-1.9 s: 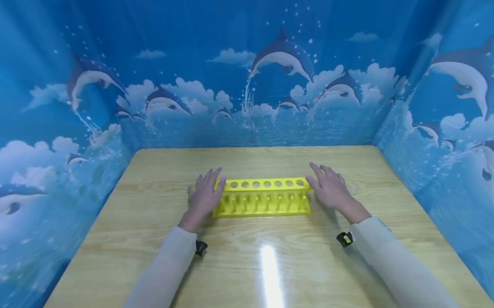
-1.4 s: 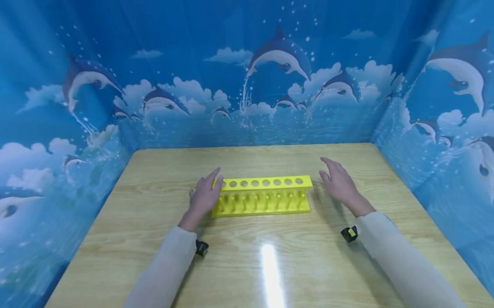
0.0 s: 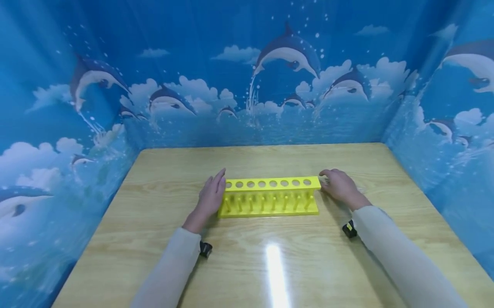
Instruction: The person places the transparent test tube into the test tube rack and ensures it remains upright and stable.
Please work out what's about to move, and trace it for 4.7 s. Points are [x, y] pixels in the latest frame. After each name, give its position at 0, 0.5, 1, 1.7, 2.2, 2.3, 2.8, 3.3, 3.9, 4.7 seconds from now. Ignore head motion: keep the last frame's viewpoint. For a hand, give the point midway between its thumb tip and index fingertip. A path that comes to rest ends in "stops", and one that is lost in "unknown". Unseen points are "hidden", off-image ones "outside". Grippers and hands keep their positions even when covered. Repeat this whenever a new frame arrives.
transparent test tube: hidden hidden hidden hidden hidden [330, 180] [323, 176] [323, 169] [326, 160] [327, 155]
right hand: [320, 179] [321, 179] [320, 180] [320, 183] [321, 182] [320, 180] [320, 176] [320, 169] [322, 161] [324, 156]

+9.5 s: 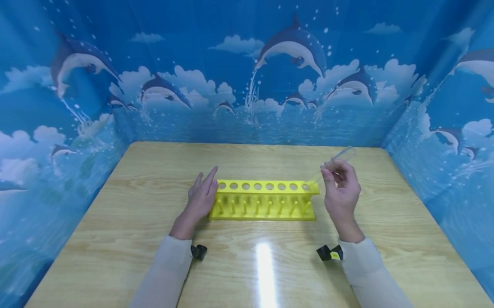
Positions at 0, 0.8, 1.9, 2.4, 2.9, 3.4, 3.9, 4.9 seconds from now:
transparent test tube: [330, 165] [329, 166] [323, 168] [322, 168] [322, 168] stops
right hand: [327, 166] [326, 167] [320, 168] [319, 168] stops

